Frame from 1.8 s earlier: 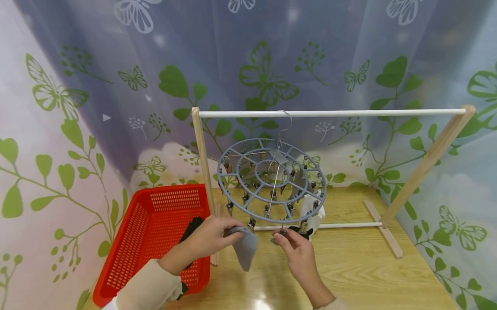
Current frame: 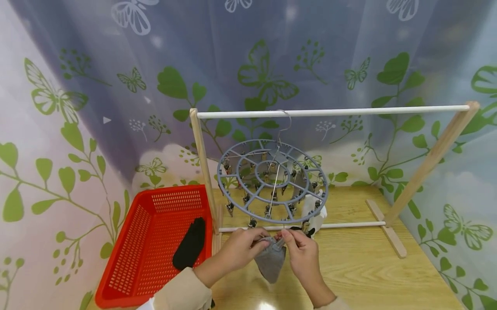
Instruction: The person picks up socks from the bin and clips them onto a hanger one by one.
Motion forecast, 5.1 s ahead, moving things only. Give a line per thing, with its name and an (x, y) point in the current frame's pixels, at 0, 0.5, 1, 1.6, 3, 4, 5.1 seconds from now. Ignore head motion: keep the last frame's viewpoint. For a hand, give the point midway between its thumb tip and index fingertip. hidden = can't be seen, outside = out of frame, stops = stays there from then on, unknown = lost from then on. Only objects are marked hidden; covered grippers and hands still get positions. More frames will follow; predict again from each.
gray sock: (270, 260) (273, 260) (274, 262) (286, 251) hidden (305, 233) (305, 233)
left hand: (270, 237) (271, 238) (270, 238) (237, 212) (241, 208) (251, 218) (243, 223)
right hand: (279, 228) (280, 229) (280, 226) (288, 223) (270, 229) (263, 222) (269, 224)

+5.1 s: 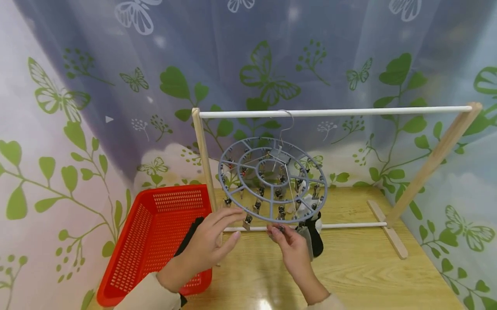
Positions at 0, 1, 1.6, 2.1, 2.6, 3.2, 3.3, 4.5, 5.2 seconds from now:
black sock: (189, 238) (189, 238) (189, 238) (189, 238) (193, 242) (191, 259) (191, 259) (189, 257) (194, 242)
left hand: (245, 223) (206, 217) (200, 218) (199, 224) (199, 223) (201, 236) (201, 235) (201, 228) (209, 220)
right hand: (270, 224) (276, 224) stops

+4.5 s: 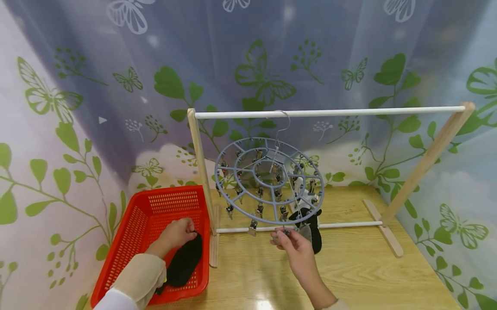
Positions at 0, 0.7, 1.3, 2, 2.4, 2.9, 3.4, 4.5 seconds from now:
black sock: (185, 261) (191, 246) (200, 242) (217, 253) (223, 256) (243, 255) (254, 252) (261, 257)
left hand: (197, 229) (206, 222) (216, 222) (236, 229) (244, 231) (252, 229) (258, 231) (267, 234)

